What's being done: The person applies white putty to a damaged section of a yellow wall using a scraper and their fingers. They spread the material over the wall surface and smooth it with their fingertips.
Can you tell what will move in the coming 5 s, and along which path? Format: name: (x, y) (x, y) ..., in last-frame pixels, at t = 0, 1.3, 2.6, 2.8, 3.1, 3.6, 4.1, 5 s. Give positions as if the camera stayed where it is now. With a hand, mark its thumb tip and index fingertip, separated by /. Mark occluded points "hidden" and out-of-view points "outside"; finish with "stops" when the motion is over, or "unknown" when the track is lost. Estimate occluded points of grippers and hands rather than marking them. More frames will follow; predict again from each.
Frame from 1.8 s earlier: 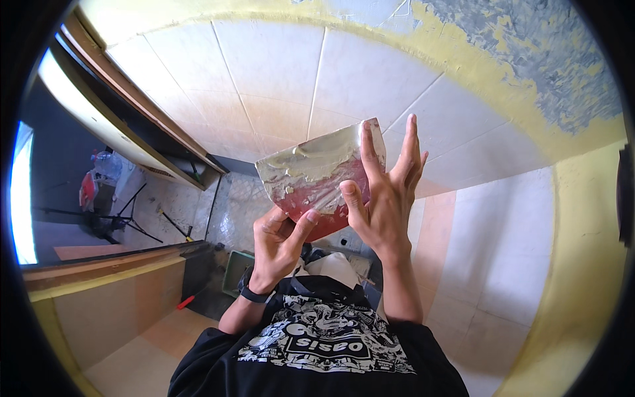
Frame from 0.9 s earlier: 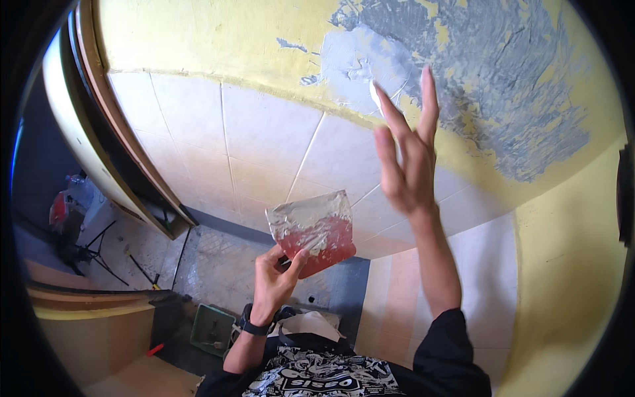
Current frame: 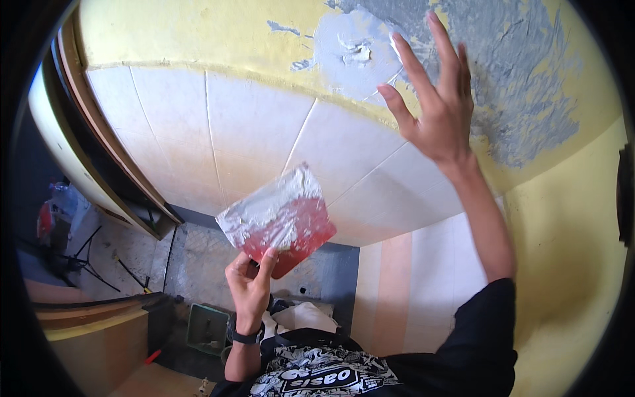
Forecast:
red plastic putty scraper: (279, 220) (387, 47) (442, 101) (447, 161) (438, 178) (448, 139) (436, 46) (404, 62)
left hand: (273, 249)/(276, 249) (216, 34)/(182, 19) (221, 31)/(183, 15) (216, 34)/(183, 17) (201, 42)/(170, 25) (212, 40)/(190, 19) (229, 55)/(216, 21) (195, 72)/(202, 43)
right hand: (385, 67)/(396, 25) (384, 72)/(391, 25) (485, 123)/(482, 102) (487, 172)/(477, 156) (475, 189)/(464, 177) (449, 172)/(503, 196) (430, 71)/(500, 59) (428, 27)/(542, 78)

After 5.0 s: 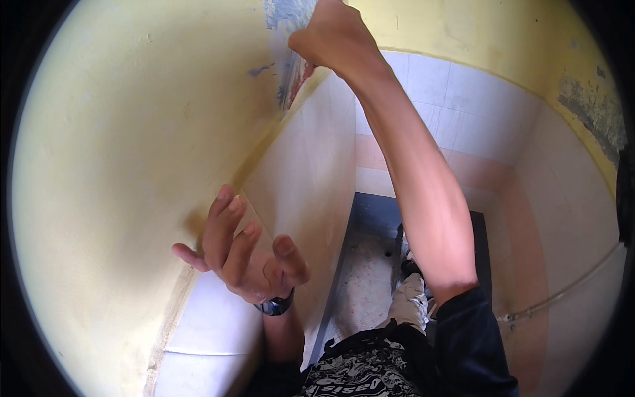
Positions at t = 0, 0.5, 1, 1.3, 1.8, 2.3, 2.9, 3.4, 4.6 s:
red plastic putty scraper: (300, 75) (321, 34) (260, 65) (316, 35) (250, 57) (373, 51) (365, 119) (363, 167) (335, 164)
left hand: (275, 233)/(243, 216) (257, 255)/(225, 246) (253, 255)/(229, 253) (242, 258)/(219, 249) (251, 255)/(231, 251) (242, 252)/(219, 244) (382, 190)/(357, 167) (370, 203)/(367, 198) (345, 194)/(343, 185)
right hand: (306, 42)/(349, 4) outside (249, 8)/outside (318, 1)/outside (276, 3)/outside (399, 38)/(417, 22) (398, 128)/(395, 107) (398, 163)/(393, 126) (382, 154)/(341, 155)

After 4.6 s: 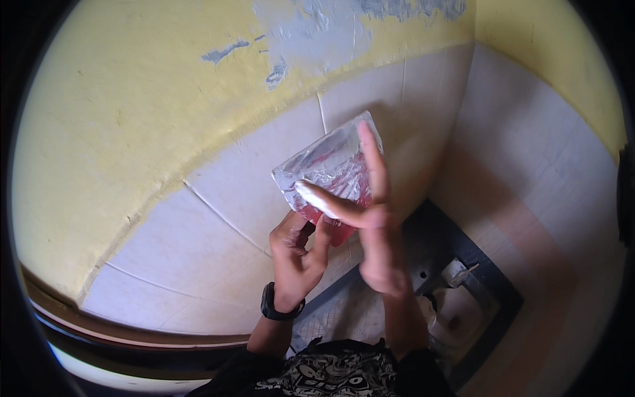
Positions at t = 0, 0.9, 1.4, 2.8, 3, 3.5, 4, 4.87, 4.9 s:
red plastic putty scraper: (332, 177) (293, 214) (295, 212) outside (276, 3) (425, 20) (435, 29) (339, 177) (333, 178)
left hand: (327, 220)/(330, 208) (269, 242)/(268, 245) (272, 241)/(274, 241) (218, 256)/(216, 232) (213, 255)/(211, 231) (253, 256)/(249, 234) (292, 245)/(288, 216) (307, 218)/(312, 200) (305, 219)/(311, 200)
right hand: (364, 203)/(315, 176) (377, 20)/outside (350, 78)/(355, 29) (338, 50)/outside (262, 71)/outside (450, 37)/(486, 22) (476, 59)/(488, 34) (338, 193)/(367, 113) (334, 194)/(362, 115)

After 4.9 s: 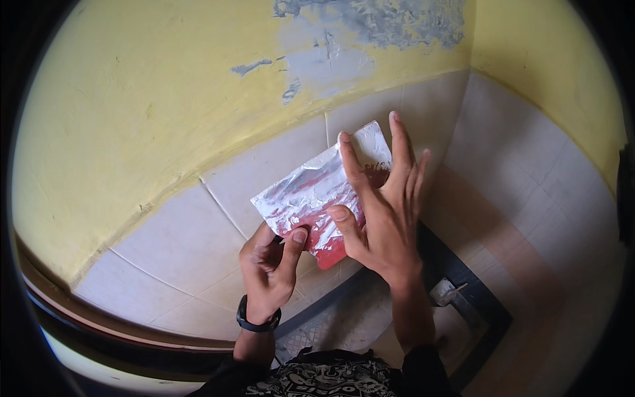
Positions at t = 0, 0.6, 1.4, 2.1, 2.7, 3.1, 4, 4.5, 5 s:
red plastic putty scraper: (323, 195) (317, 211) (314, 221) (305, 230) (306, 232) (306, 231) (337, 165) (361, 24) (361, 64)
left hand: (300, 231)/(304, 215) (289, 239)/(291, 229) (284, 251)/(287, 244) (276, 261)/(279, 253) (278, 263)/(279, 256) (278, 263)/(281, 255) (304, 225)/(310, 212) (302, 261)/(298, 233) (275, 254)/(278, 228)
right hand: (326, 207)/(349, 139) (382, 76)/(364, 44) (336, 87)/(350, 36) (300, 94)/(329, 40) (322, 72)/(341, 26) (307, 86)/(320, 38) (375, 192)/(410, 145) (364, 62)/(436, 4) (366, 99)/(461, 64)

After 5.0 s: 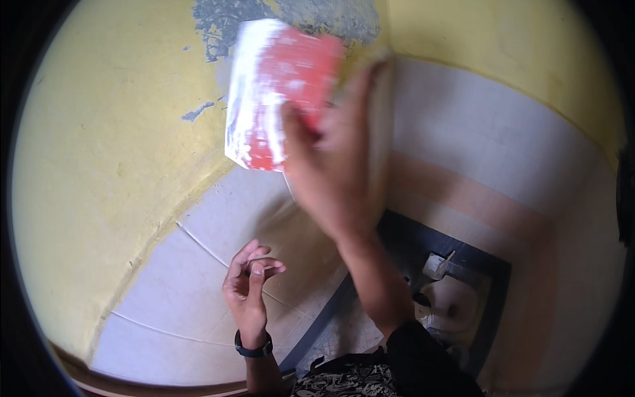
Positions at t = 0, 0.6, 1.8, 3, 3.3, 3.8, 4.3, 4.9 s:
red plastic putty scraper: (278, 91) (299, 208) (284, 234) (290, 209) (319, 204) (258, 75) (339, 152) (299, 261)
left hand: (256, 262)/(253, 241) (290, 252)/(290, 242) (281, 263)/(282, 258) (293, 255)/(291, 248) (302, 255)/(304, 239) (273, 290)/(265, 266) (271, 289)/(267, 262) (295, 302)/(296, 290)
right hand: (287, 117)/(360, 63) (354, 188)/(381, 137) (275, 87)/(254, 68) (390, 112)/(382, 90) (340, 230)/(379, 182) (253, 128)/(305, 43) (382, 162)/(399, 129) (350, 262)/(379, 229)

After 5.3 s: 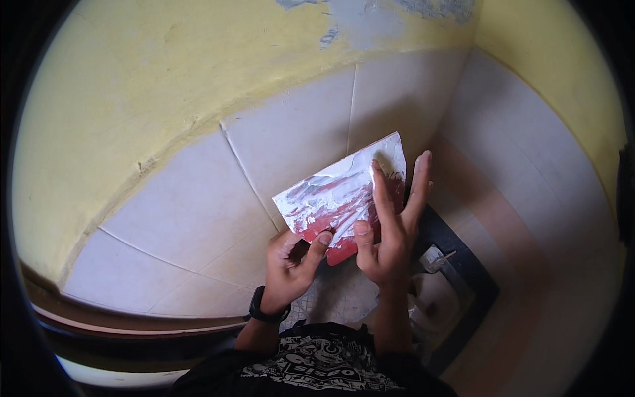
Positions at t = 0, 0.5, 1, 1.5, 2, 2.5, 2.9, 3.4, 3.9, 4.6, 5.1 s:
red plastic putty scraper: (342, 198) (337, 195) (343, 218) (339, 225) (338, 220) (429, 214) (539, 177) (328, 196) (303, 196) stops
left hand: (326, 238)/(331, 225) (322, 243)/(328, 227) (312, 237)/(318, 226) (306, 241)/(312, 232) (303, 239)/(309, 232) (373, 253)/(379, 243) (397, 272)/(402, 214) (291, 264)/(293, 254) (269, 244)/(268, 236) stops
right hand: (353, 221)/(376, 168) (334, 226)/(347, 176) (509, 113)/(476, 57) (494, 54)/outside (476, 49)/outside (467, 273)/(486, 228) (549, 225)/(581, 196) (519, 124)/(543, 87) (475, 70)/(489, 28) (477, 83)/(499, 47) (469, 58)/(496, 25)

